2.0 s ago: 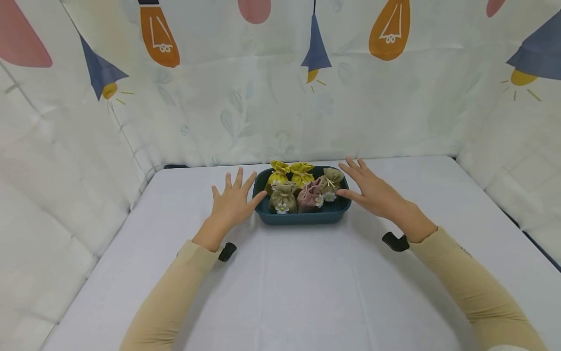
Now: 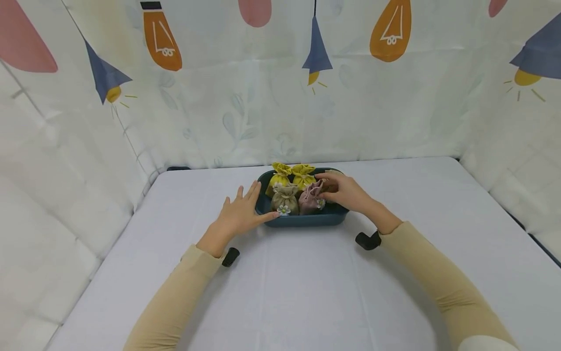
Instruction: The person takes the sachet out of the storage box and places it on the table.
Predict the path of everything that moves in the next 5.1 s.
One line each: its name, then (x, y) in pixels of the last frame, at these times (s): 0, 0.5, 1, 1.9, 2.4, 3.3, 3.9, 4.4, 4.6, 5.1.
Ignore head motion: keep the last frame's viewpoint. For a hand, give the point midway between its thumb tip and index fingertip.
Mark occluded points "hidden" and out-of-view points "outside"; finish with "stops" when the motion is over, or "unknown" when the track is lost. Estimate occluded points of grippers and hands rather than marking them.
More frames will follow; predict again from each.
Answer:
pink sachet with white flower: (311, 200) (312, 200) (311, 200) (311, 196) (316, 190) (334, 177) (355, 173) (368, 171) (375, 169) (383, 171)
right hand: (311, 186) (311, 189) (310, 187) (306, 181) (310, 172) (335, 157) (357, 153) (373, 151) (379, 149) (388, 151)

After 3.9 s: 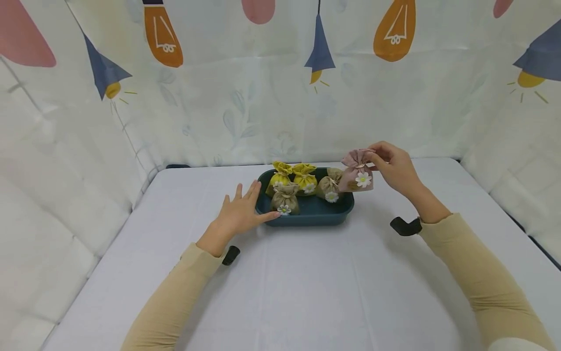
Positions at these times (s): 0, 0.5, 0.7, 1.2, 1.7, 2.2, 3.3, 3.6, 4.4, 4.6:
pink sachet with white flower: (357, 174) (370, 172) (377, 170) (385, 172) (391, 174) (394, 174) stops
right hand: (359, 153) (376, 151) (382, 149) (390, 152) (397, 156) (400, 156) (403, 158) (401, 158) (410, 158) (415, 157)

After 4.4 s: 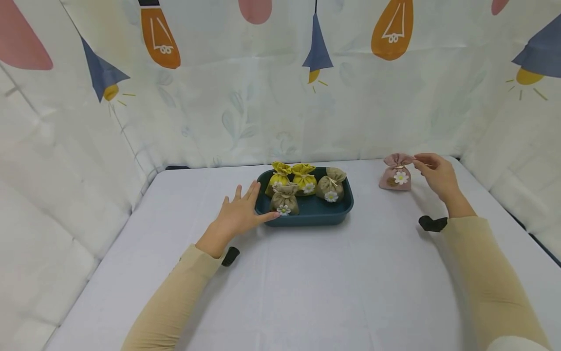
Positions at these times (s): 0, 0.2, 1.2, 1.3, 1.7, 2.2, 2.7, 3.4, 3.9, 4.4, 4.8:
right hand: (410, 157) (414, 156) (392, 156) (386, 157) (366, 160) (341, 168) (316, 178) (294, 188) (287, 192) (284, 192) (286, 185)

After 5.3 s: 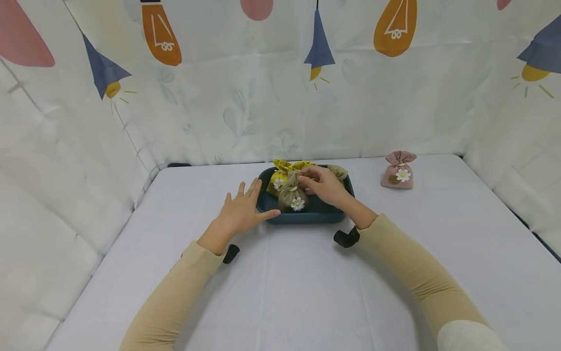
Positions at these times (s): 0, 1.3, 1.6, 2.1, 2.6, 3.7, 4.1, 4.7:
beige sachet with white flower: (293, 194) (324, 181) (331, 178) (352, 172) (372, 170) (400, 173) (411, 173) (424, 173)
right hand: (289, 178) (326, 162) (336, 158) (359, 154) (381, 152) (411, 156) (423, 156) (436, 156)

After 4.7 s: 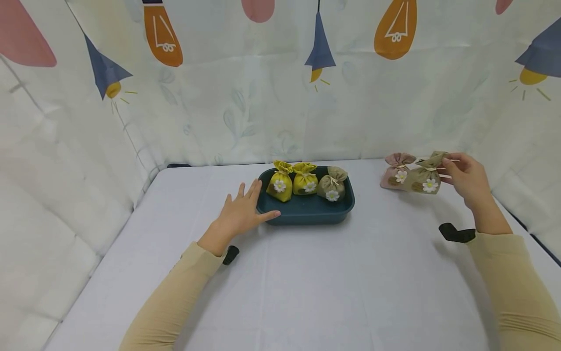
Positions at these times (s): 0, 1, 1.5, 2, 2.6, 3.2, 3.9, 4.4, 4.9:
beige sachet with white flower: (423, 175) (438, 179) stops
right hand: (436, 158) (451, 162) (452, 163) (454, 165) (465, 164) (466, 154) (429, 151) (397, 160) (364, 169)

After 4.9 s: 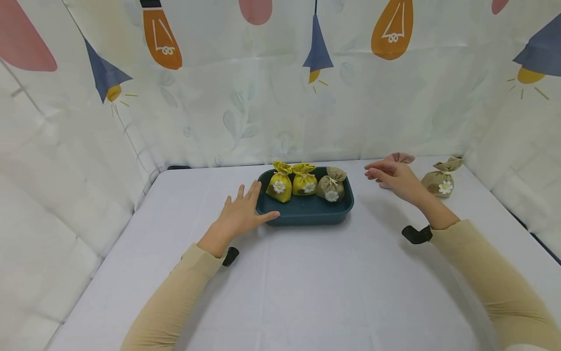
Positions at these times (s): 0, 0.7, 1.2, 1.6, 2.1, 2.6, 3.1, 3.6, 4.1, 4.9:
beige sachet with white flower: (330, 186) (330, 186) (330, 186) (330, 187) (330, 187) (331, 185) (331, 181) (334, 177) (344, 169) (370, 166)
right hand: (363, 169) (342, 171) (334, 174) (330, 175) (330, 177) (331, 173) (331, 166) (336, 158) (349, 149) (377, 146)

